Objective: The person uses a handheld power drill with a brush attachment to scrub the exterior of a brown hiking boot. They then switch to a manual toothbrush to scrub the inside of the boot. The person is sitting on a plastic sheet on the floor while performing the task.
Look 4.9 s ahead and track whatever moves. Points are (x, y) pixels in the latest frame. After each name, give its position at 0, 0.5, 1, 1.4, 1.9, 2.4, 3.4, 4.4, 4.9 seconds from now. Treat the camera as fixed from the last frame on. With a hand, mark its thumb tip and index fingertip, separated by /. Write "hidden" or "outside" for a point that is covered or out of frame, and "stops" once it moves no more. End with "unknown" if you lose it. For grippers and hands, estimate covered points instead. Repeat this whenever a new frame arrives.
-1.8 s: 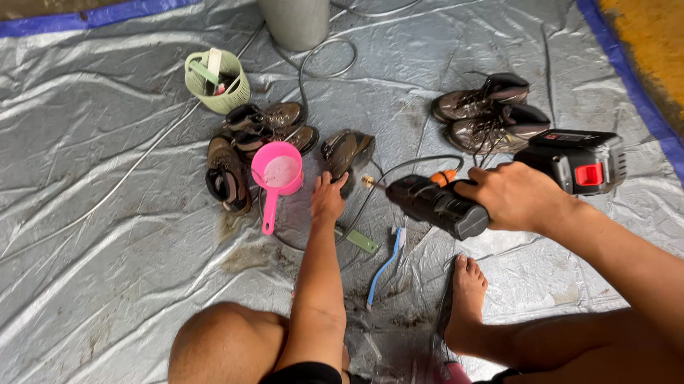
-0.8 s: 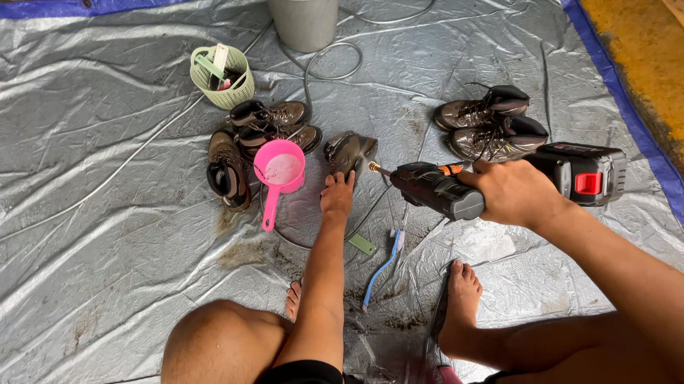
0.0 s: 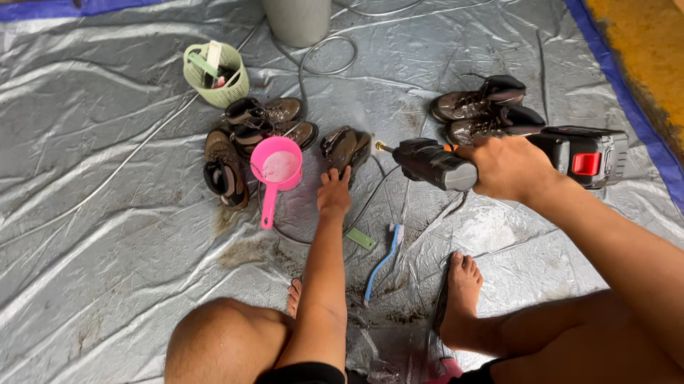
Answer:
black cordless pressure washer gun: (447, 169) (460, 161) (464, 165) (455, 180) (445, 186) (444, 169) (480, 219) (452, 191) (452, 191)
blue long-handled scrub brush: (385, 259) (385, 259) (385, 259) (385, 259) (385, 259) (385, 259) (385, 259) (384, 259) (386, 209)
left hand: (342, 195)/(347, 169) (330, 199)/(333, 174) (323, 197)/(330, 175) (322, 201)/(331, 176) (322, 197)/(326, 181) (333, 192)/(327, 179) (338, 198)/(333, 184) (338, 197)/(331, 183) (343, 197)/(327, 183)
right hand: (481, 180)/(471, 167) (485, 172)/(470, 152) (495, 179)/(472, 156) (490, 192)/(486, 185) (490, 194)/(454, 166) (477, 178)/(465, 167) (466, 228)/(466, 234) (381, 227)/(391, 210) (384, 181)/(382, 165)

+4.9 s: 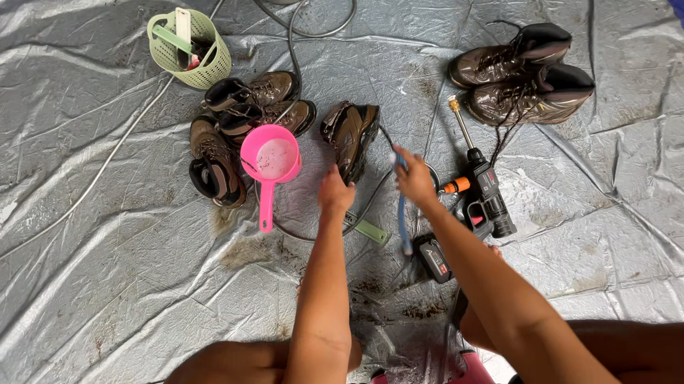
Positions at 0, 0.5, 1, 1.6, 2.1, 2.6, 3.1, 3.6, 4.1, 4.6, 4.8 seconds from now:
brown hiking boot: (351, 137) (373, 158) (360, 163) (360, 170) (360, 170) (360, 170) (360, 170) (360, 170) (362, 187) (363, 209) (363, 209)
blue long-handled scrub brush: (402, 203) (448, 123) (453, 161) (492, 206) (491, 197) (492, 199) (493, 197) (474, 189) (395, 203) (407, 205) (398, 197)
long gray hose: (351, 227) (351, 227) (351, 227) (351, 227) (361, 238) (395, 196) (388, 226) (344, 243) (360, 256) stops
left hand: (351, 183)/(333, 167) (341, 197)/(342, 160) (383, 195)/(384, 186) (378, 207)/(372, 185) (380, 234)/(389, 230) (378, 210)/(378, 214) (433, 220)/(429, 221) (402, 256)/(406, 245) (361, 180)/(356, 167) (389, 170)/(385, 163) (370, 164)/(359, 151)
right hand: (398, 166)/(394, 147) (404, 144)/(397, 129) (414, 159)/(420, 140) (454, 199)/(450, 202) (445, 196)/(443, 195) (447, 194)/(448, 196) (444, 197)/(448, 199) (436, 193)/(424, 175) (377, 209)/(382, 199) (388, 194)/(385, 183) (402, 208)/(402, 207)

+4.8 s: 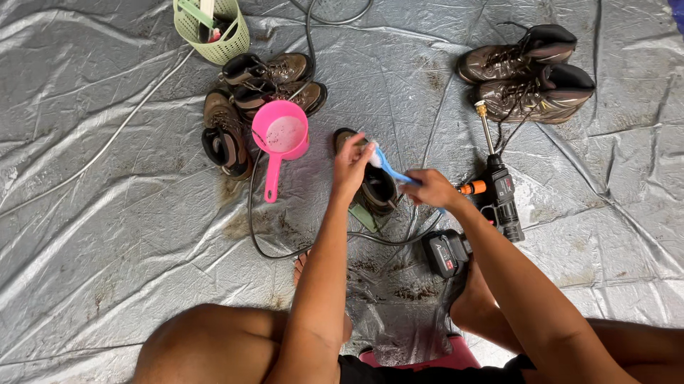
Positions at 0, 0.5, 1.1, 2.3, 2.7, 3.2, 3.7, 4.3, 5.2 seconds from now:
brown hiking boot: (370, 179) (357, 157) (373, 157) (392, 124) (407, 124) (410, 126) (390, 137) (366, 157) (362, 131)
blue long-handled scrub brush: (399, 176) (384, 167) (406, 161) (422, 116) (422, 96) (425, 96) (417, 135) (362, 122) (301, 133)
left hand: (373, 145)/(364, 134) (375, 172)/(370, 165) (379, 167)/(380, 152) (386, 165)/(347, 104) (382, 164)/(377, 124) (380, 158)/(380, 135) (389, 158)/(366, 121) (373, 159)/(371, 157) (390, 168)/(387, 153)
right hand: (401, 191)/(401, 190) (388, 178)/(392, 176) (396, 175)/(403, 179) (403, 136)/(419, 125) (408, 135)/(421, 118) (410, 134)/(425, 117) (406, 150)/(412, 147) (371, 144)/(364, 119) (309, 142)/(313, 145)

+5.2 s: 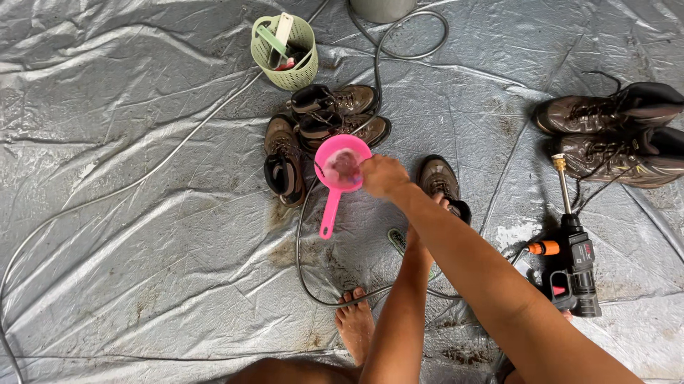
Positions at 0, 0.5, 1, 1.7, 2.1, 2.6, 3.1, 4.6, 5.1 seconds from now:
brown hiking boot: (441, 187) (444, 190) (443, 208) (442, 204) (444, 198) (446, 197) (448, 200) (435, 201) (450, 199)
blue long-handled scrub brush: (359, 169) (367, 173) (492, 252) hidden hidden hidden hidden (452, 241) (482, 220)
left hand: (450, 216)/(448, 200) (456, 212)/(432, 189) (449, 202)/(446, 197) (448, 217)/(443, 212) (449, 214)/(448, 210) (451, 213)/(450, 209) (450, 212)/(450, 208) (432, 234)/(448, 205) (468, 256)/(478, 210)
right hand: (367, 179)/(370, 181) (378, 174)/(375, 172) (515, 260)/(511, 257) (450, 232)/(450, 220) (458, 227)/(457, 211) (452, 228)/(449, 224) (458, 229)/(456, 223) (453, 251)/(449, 246) (498, 221)/(507, 225)

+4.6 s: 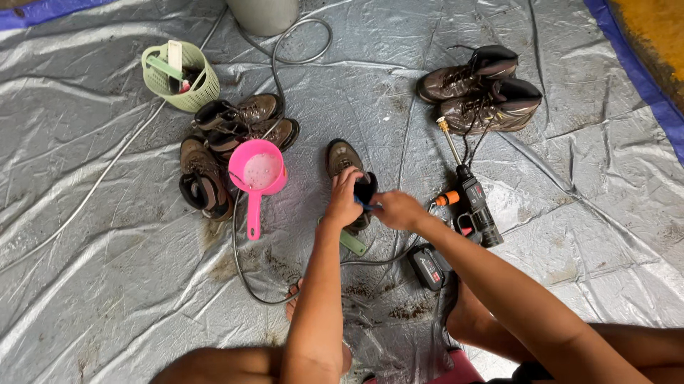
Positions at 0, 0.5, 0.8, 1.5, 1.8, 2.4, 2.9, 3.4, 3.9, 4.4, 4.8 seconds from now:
brown hiking boot: (349, 176) (360, 171) (365, 169) (366, 171) (366, 172) (352, 175) (348, 178) (347, 176) (346, 182) (336, 172) (347, 190)
blue long-handled scrub brush: (369, 206) (386, 181) (392, 191) (392, 192) (390, 207) (370, 192) (369, 193) (367, 194) (339, 143) (271, 172) (303, 164)
left hand: (355, 206)/(361, 177) (386, 216)/(385, 175) (389, 214)/(390, 174) (388, 215)/(390, 173) (386, 221)/(388, 176) (371, 217)/(366, 174) (371, 218)/(360, 176) (371, 216)/(359, 176) (369, 216)/(354, 178) (352, 195)/(330, 179) (364, 198)/(354, 180)
right hand: (370, 214)/(368, 211) (398, 178)/(407, 180) (404, 179)/(412, 178) (404, 183)/(413, 183) (396, 203)/(393, 202) (375, 189)/(375, 198) (366, 192)/(369, 194) (372, 202)/(378, 196) (355, 154)/(349, 143) (282, 172)/(284, 174) (325, 161)/(320, 157)

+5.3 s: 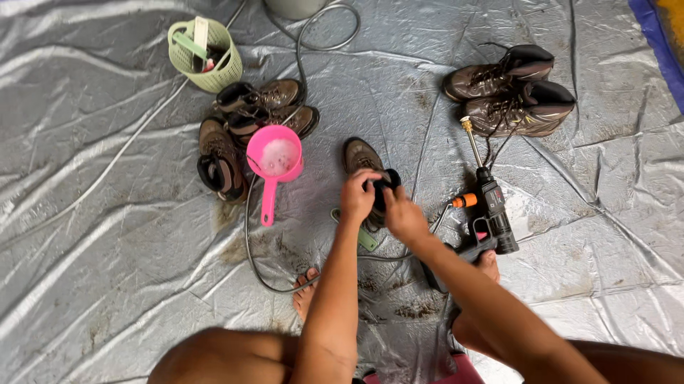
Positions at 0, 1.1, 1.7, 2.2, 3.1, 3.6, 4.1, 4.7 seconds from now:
blue long-handled scrub brush: hidden (383, 200) (385, 194) (386, 188) (390, 189) (401, 183) (402, 186) (396, 188)
left hand: (370, 182)/(381, 175) (368, 180)/(366, 174) (371, 174)/(367, 164) (371, 181)/(370, 169) (376, 177)/(378, 168) (382, 176)/(383, 168) (384, 179)/(383, 171) (381, 181)/(387, 174)
right hand: (385, 202)/(385, 198) (396, 222)/(391, 209) (389, 192)/(376, 173) (388, 204)/(387, 188) (393, 192)/(393, 190) (410, 181)/(408, 184) (408, 183)/(412, 190) (412, 204)/(404, 189)

